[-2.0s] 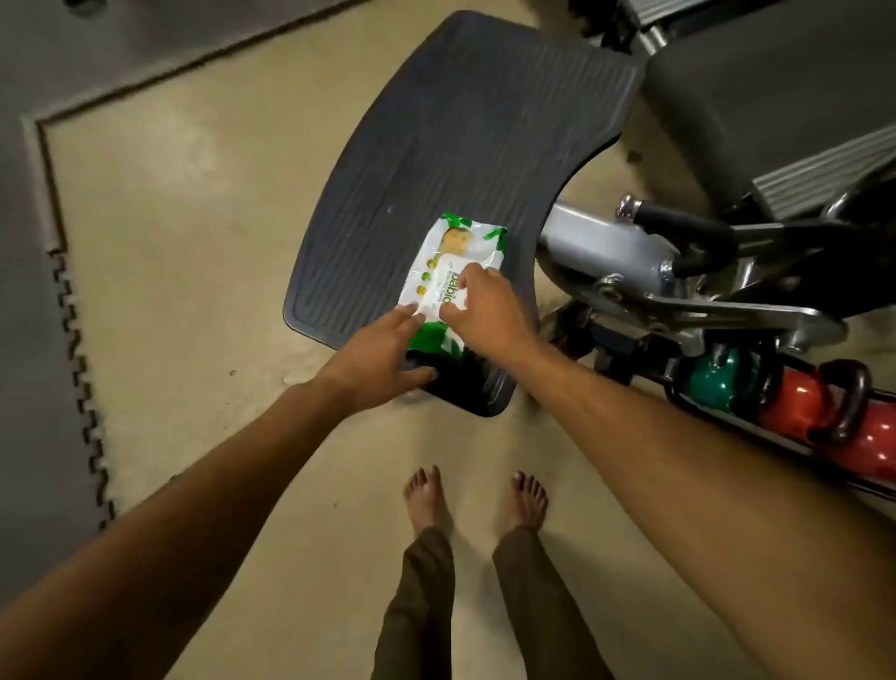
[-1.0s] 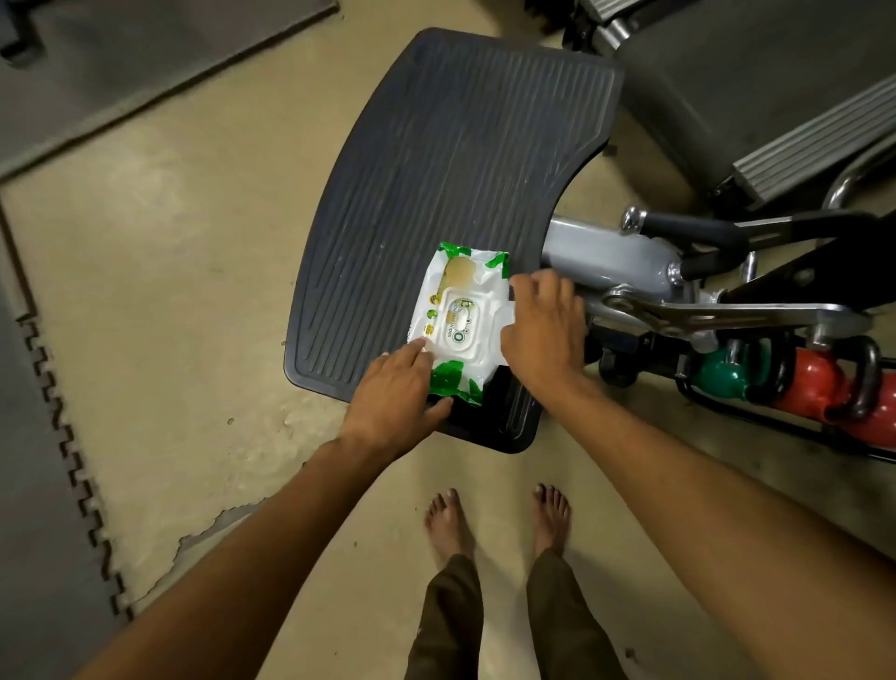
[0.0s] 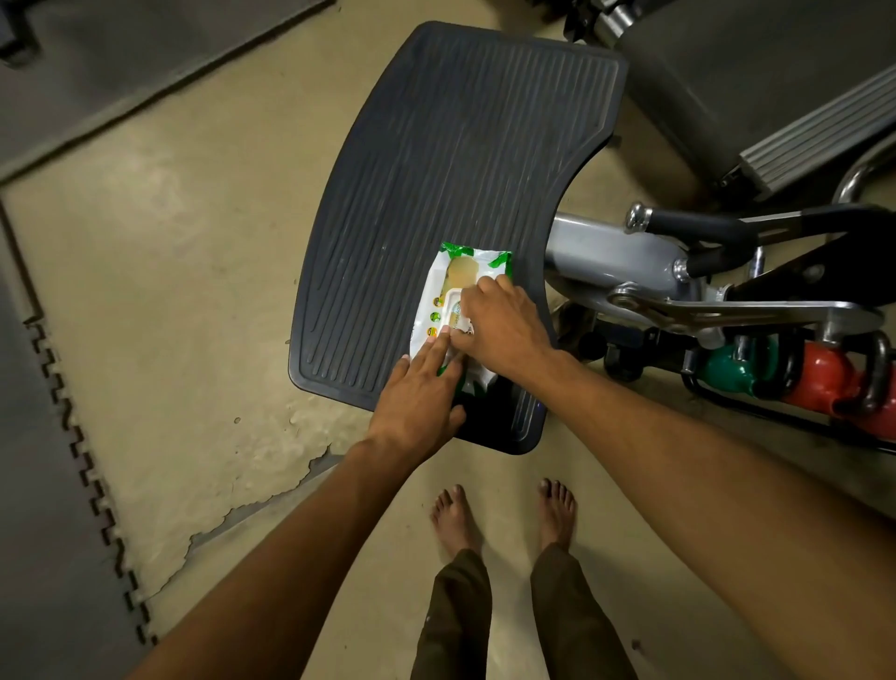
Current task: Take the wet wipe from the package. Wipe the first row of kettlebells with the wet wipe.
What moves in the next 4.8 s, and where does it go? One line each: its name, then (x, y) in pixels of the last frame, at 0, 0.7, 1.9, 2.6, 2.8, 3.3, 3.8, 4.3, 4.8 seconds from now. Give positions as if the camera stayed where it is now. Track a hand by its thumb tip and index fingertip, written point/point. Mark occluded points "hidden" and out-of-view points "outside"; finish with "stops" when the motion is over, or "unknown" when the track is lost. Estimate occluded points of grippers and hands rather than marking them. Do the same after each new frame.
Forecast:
white wet wipe: hidden (458, 307) outside hidden outside hidden outside outside outside
left hand: (462, 400)/(462, 336) (468, 402)/(465, 339) outside unknown
right hand: (447, 322)/(465, 298) (456, 302)/(457, 323) outside unknown

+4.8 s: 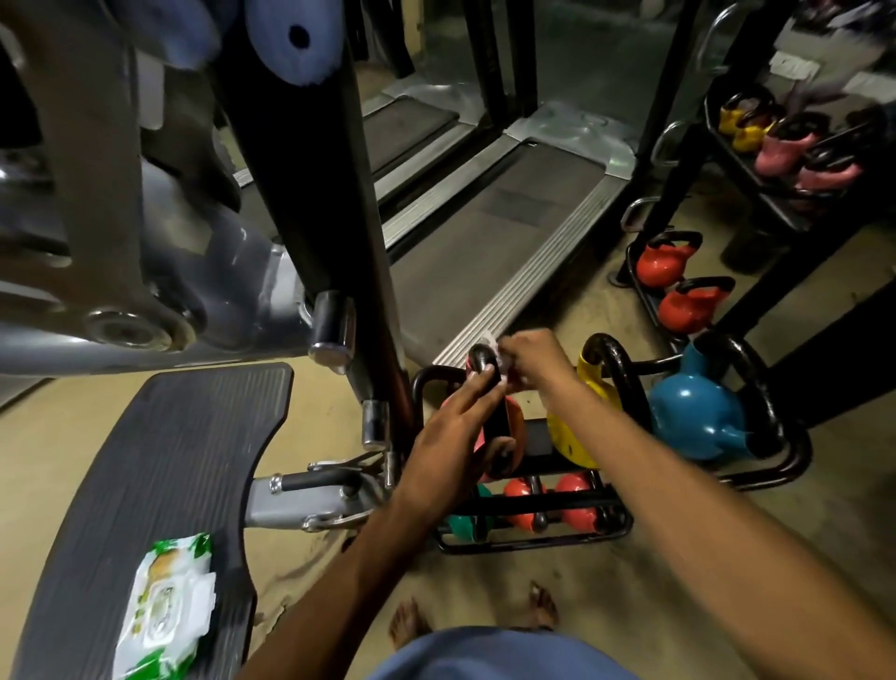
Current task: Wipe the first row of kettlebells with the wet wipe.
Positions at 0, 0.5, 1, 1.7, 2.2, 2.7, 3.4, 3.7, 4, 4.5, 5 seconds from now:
white wet wipe: (490, 348) (466, 339) (486, 353) (483, 362) (493, 366) (503, 370) (475, 369) (483, 385) (465, 375) (480, 394) (493, 384)
left hand: (506, 438)/(504, 377) (499, 453)/(493, 395) (501, 454)/(493, 396) (500, 454)/(490, 401) (500, 455)/(490, 402) (502, 467)/(479, 409) (504, 465)/(504, 443) (499, 475)/(495, 437) (494, 475)/(486, 438) stops
right hand: (500, 348)/(502, 357) (482, 338)/(477, 344) (497, 356)/(489, 360) (495, 374)/(473, 373) (466, 338)/(478, 344) (506, 382)/(510, 371) (476, 399)/(471, 388) (503, 397)/(491, 387) (477, 367)/(473, 361) (504, 398)/(491, 391) (493, 425)/(475, 414)

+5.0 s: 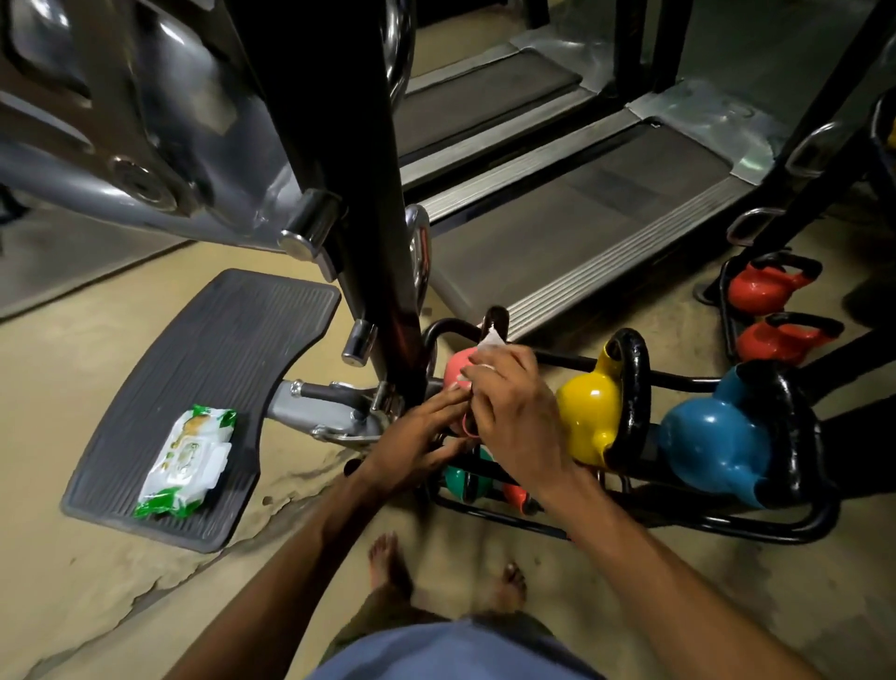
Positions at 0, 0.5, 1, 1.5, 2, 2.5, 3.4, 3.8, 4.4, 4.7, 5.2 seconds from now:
white wet wipe: (490, 344) (497, 344) (489, 377) (490, 378) (492, 379) (482, 386) (463, 400) (492, 398) (476, 414) (467, 423) (489, 414)
left hand: (469, 437)/(479, 395) (465, 442)/(477, 395) (460, 448)/(472, 396) (461, 445)/(476, 400) (462, 443)/(472, 396) (463, 443)/(475, 395) (462, 443)/(474, 401) (462, 444)/(472, 396) (446, 452)/(462, 406) (447, 461)/(461, 408) (447, 467)/(458, 404)
right hand: (478, 383)/(465, 367) (507, 350)/(502, 348) (502, 386)/(500, 373) (463, 379)/(459, 374) (506, 376)/(490, 372) (463, 373)/(466, 366) (459, 419)/(463, 408) (503, 398)/(495, 386) (453, 427)/(455, 410) (483, 434)/(468, 426) (491, 414)/(481, 393)

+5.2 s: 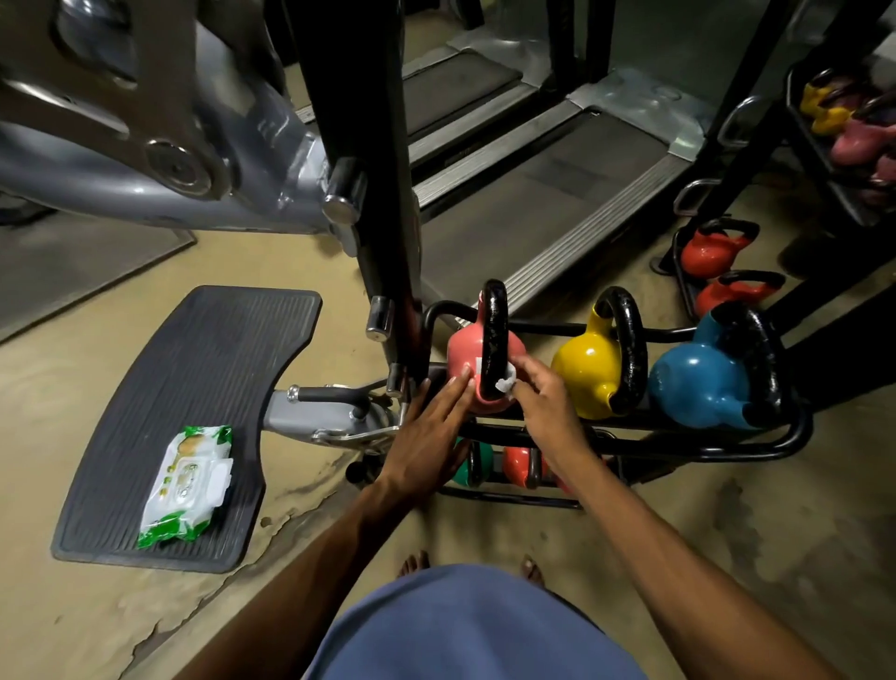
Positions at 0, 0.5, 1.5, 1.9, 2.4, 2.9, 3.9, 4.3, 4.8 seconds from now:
white wet wipe: (503, 377) (483, 398) (464, 399) (514, 369) (480, 344) (483, 314) (479, 404) (506, 414) (485, 315)
left hand: (464, 438)/(469, 376) (463, 437)/(473, 386) (460, 444)/(468, 387) (463, 440)/(467, 376) (463, 444)/(469, 377) (466, 442)/(470, 377) (458, 443)/(469, 382) (463, 433)/(468, 380) (488, 411)/(476, 347)
right hand: (505, 376)/(493, 357) (496, 400)/(491, 401) (483, 396)/(482, 391) (526, 376)/(524, 370) (503, 346)/(489, 337) (499, 322)/(498, 316) (493, 415)/(488, 404) (516, 427)/(514, 412) (497, 322)/(488, 314)

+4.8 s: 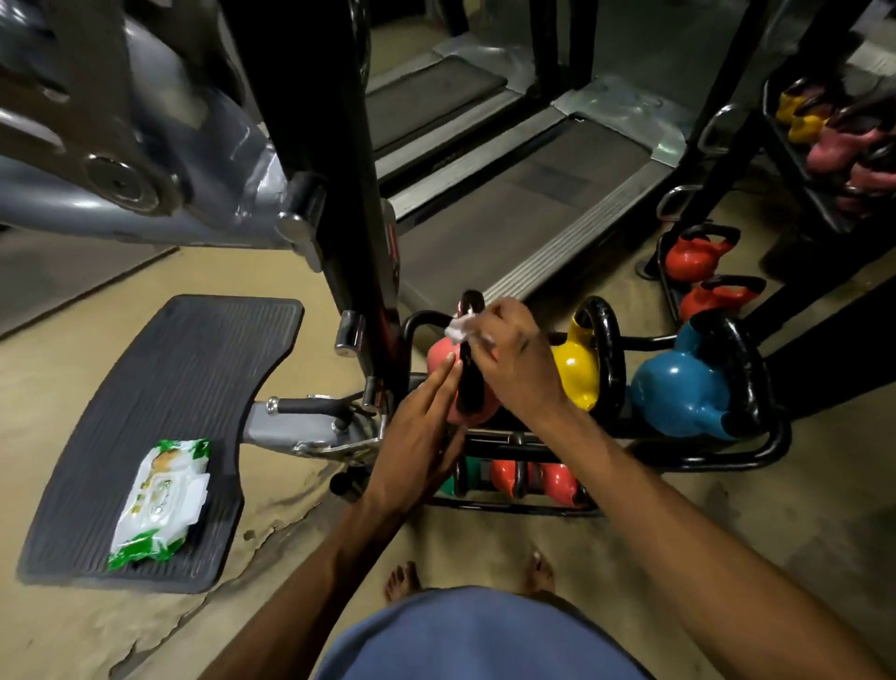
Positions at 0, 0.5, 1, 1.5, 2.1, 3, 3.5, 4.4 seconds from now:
white wet wipe: (461, 328) (567, 333) (605, 283) hidden hidden (585, 321) (588, 317) (599, 302)
left hand: (466, 425)/(453, 360) (526, 394)/(521, 345) (627, 376)/(617, 311) (625, 391)/(624, 330) (619, 394)/(624, 327) (617, 396)/(624, 330) (617, 397)/(624, 330) (622, 399)/(617, 333)
right hand: (473, 335)/(464, 327) (585, 342)/(573, 330) (613, 276)/(605, 271) (571, 311)/(572, 312) (572, 312)/(564, 300) (605, 326)/(589, 328) (601, 326)/(581, 324) (617, 300)/(609, 304)

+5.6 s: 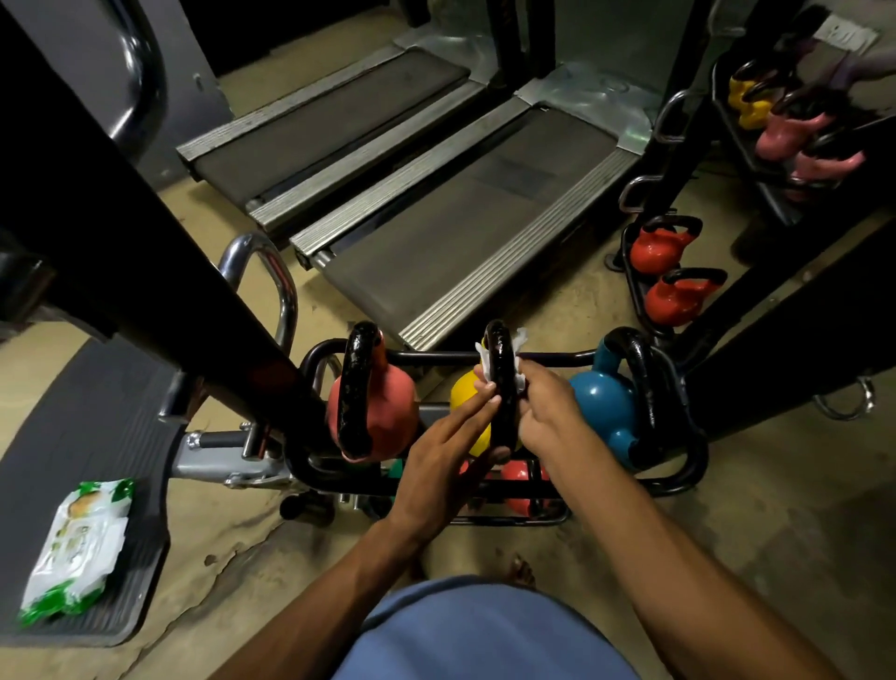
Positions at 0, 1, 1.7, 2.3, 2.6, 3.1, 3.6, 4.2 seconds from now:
white wet wipe: (504, 362) (520, 382) (493, 375) (476, 343) (484, 354) (498, 374) (520, 364) (496, 382)
left hand: (504, 448)/(495, 394) (496, 458)/(494, 419) (489, 467)/(495, 420) (469, 475)/(494, 418) (475, 477)/(490, 421) (477, 472)/(494, 417) (469, 473)/(476, 407) (495, 468)/(476, 407)
right hand: (509, 364)/(491, 366) (528, 380)/(524, 363) (503, 386)/(494, 370) (492, 338)/(489, 335) (486, 389)/(493, 397) (521, 377)/(505, 366) (523, 380)/(514, 363) (524, 390)/(509, 366)

